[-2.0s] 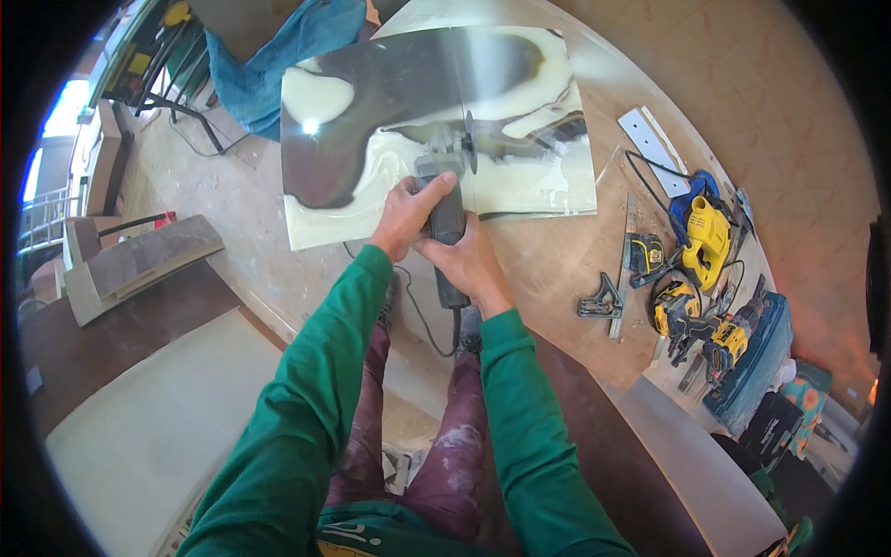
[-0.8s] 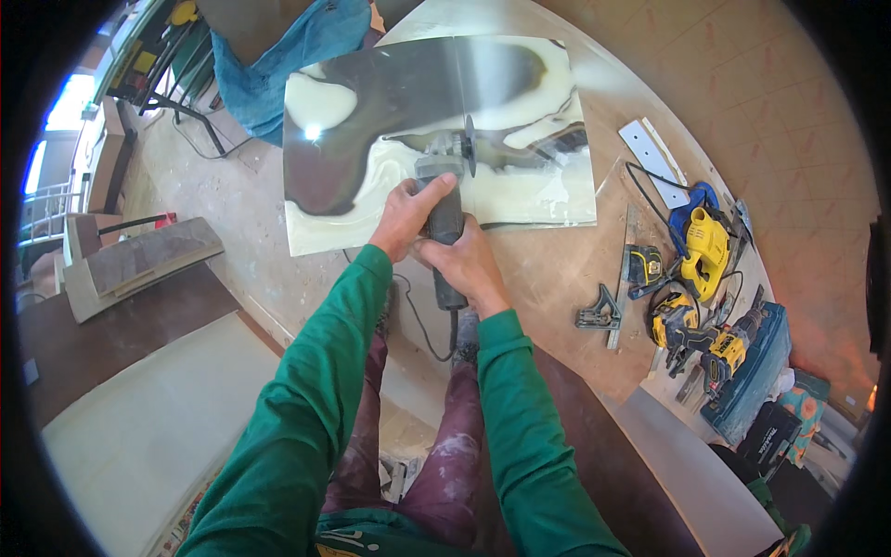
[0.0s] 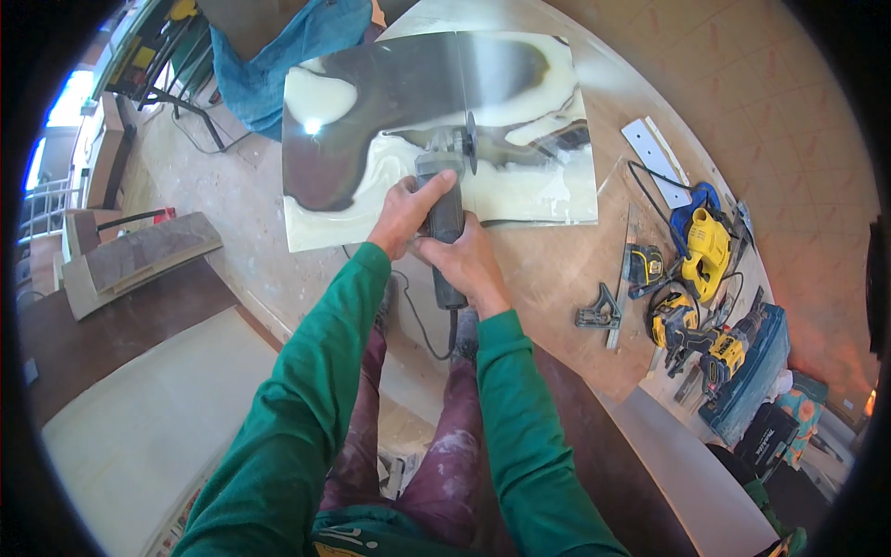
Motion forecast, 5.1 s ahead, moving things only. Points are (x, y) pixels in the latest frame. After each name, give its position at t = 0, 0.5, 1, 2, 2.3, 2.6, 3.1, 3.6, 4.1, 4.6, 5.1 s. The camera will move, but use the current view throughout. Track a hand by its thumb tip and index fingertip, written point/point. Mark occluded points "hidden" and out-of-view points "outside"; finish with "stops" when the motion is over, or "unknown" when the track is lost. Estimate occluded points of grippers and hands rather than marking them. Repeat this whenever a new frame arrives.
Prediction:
grey corded angle grinder: (445, 209) (447, 223) (447, 229) (444, 211) (444, 212) (442, 222) (449, 234) (448, 230) (446, 220) (447, 220) (450, 242)
left hand: (448, 174)/(435, 192) (452, 191)/(437, 204) (452, 198)/(437, 210) (450, 179)/(436, 194) (450, 179)/(436, 196) (448, 192)/(434, 205) (452, 204)/(440, 213) (451, 198)/(438, 210) (449, 187)/(438, 201) (450, 186)/(437, 200) (455, 215)/(438, 223)
right hand: (416, 239)/(450, 222) (420, 257)/(446, 237) (420, 264)/(449, 244) (415, 241)/(447, 224) (418, 243)/(446, 226) (414, 256)/(439, 232) (424, 270)/(449, 249) (422, 264)/(450, 242) (421, 253)/(447, 235) (419, 249)/(447, 235) (424, 277)/(452, 251)

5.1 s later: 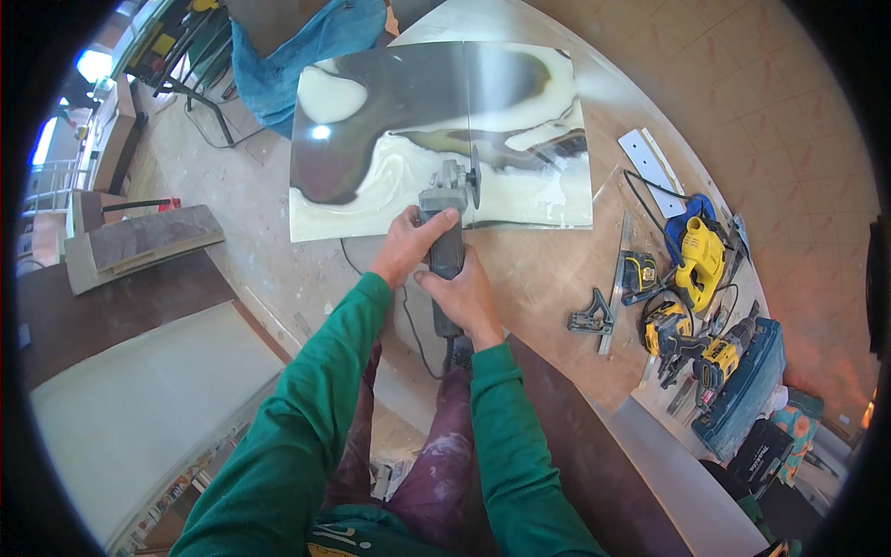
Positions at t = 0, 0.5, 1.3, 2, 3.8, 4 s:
grey corded angle grinder: (447, 241) (445, 239) (445, 232) (445, 231) (419, 308) (420, 309)
left hand: (452, 214)/(436, 223) (451, 209)/(437, 215) (450, 201)/(438, 210) (450, 198)/(436, 210) (429, 286)/(420, 264) (422, 287)/(419, 265)
right hand: (419, 273)/(448, 251) (417, 271)/(447, 250) (420, 263)/(448, 245) (420, 259)/(443, 241) (388, 356)/(436, 322) (389, 358)/(434, 328)

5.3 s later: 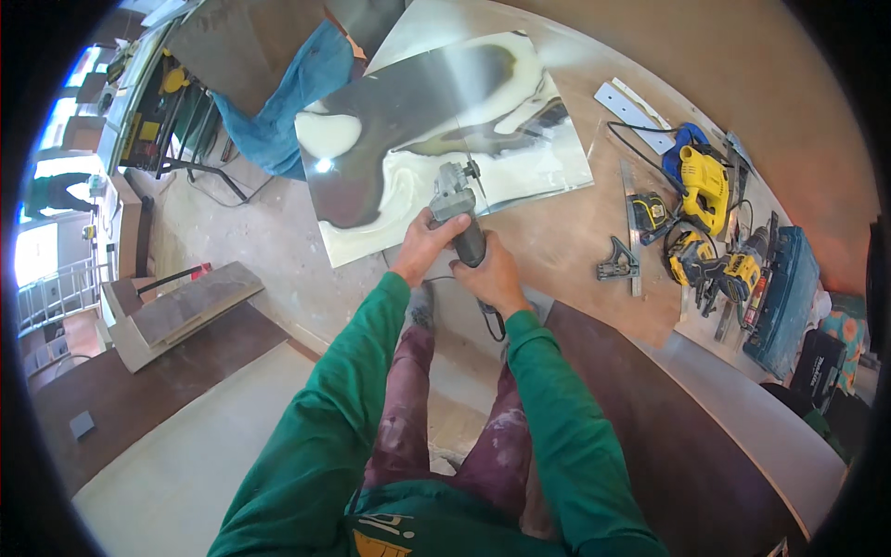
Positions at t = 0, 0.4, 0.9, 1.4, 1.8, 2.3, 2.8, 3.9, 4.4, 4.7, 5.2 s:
left hand: (465, 217)/(454, 212) (469, 210)/(455, 209) (469, 210)/(454, 213) (470, 211)/(458, 214) (467, 208)/(457, 212) (464, 203)/(457, 213) (463, 198)/(457, 212) (465, 207)/(457, 217) (464, 205)/(457, 217) (467, 210)/(457, 220) (469, 221)/(463, 229)
right hand: (454, 265)/(474, 240) (458, 256)/(476, 234) (456, 257)/(477, 237) (455, 258)/(477, 240) (455, 257)/(477, 242) (454, 254)/(476, 240) (451, 252)/(473, 234) (454, 259)/(477, 245) (452, 258)/(476, 242) (454, 262)/(476, 246) (456, 272)/(481, 256)

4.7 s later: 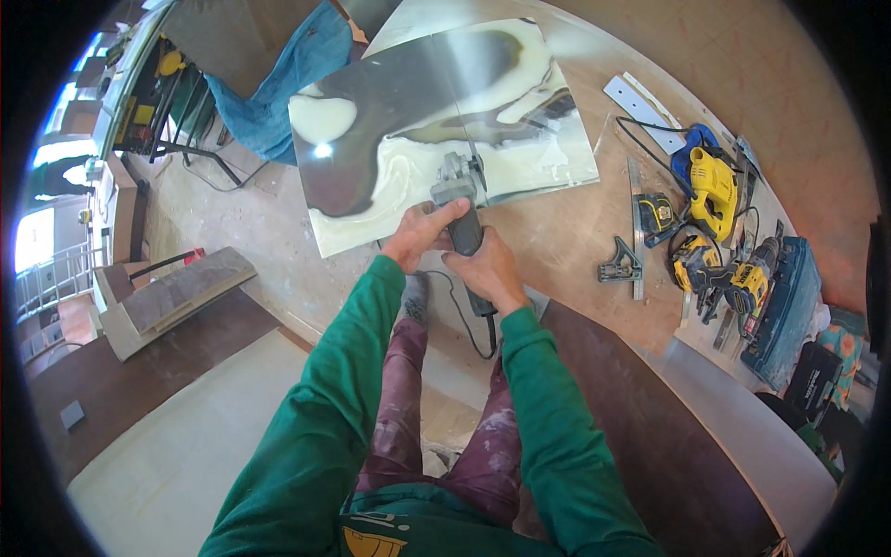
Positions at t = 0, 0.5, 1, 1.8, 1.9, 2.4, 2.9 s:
grey corded angle grinder: (464, 220) (466, 231) (464, 226) (464, 225) (465, 229) (468, 242) (467, 240)
left hand: (464, 202)/(454, 211) (466, 213)/(459, 221) (464, 207)/(458, 217) (465, 207)/(458, 216) (466, 210)/(459, 217) (470, 224)/(461, 228) (470, 221)/(459, 227)
right hand: (449, 256)/(473, 239) (451, 267)/(478, 251) (450, 262)/(476, 244) (450, 261)/(474, 245) (450, 263)/(476, 248) (454, 274)/(477, 257) (453, 273)/(479, 257)

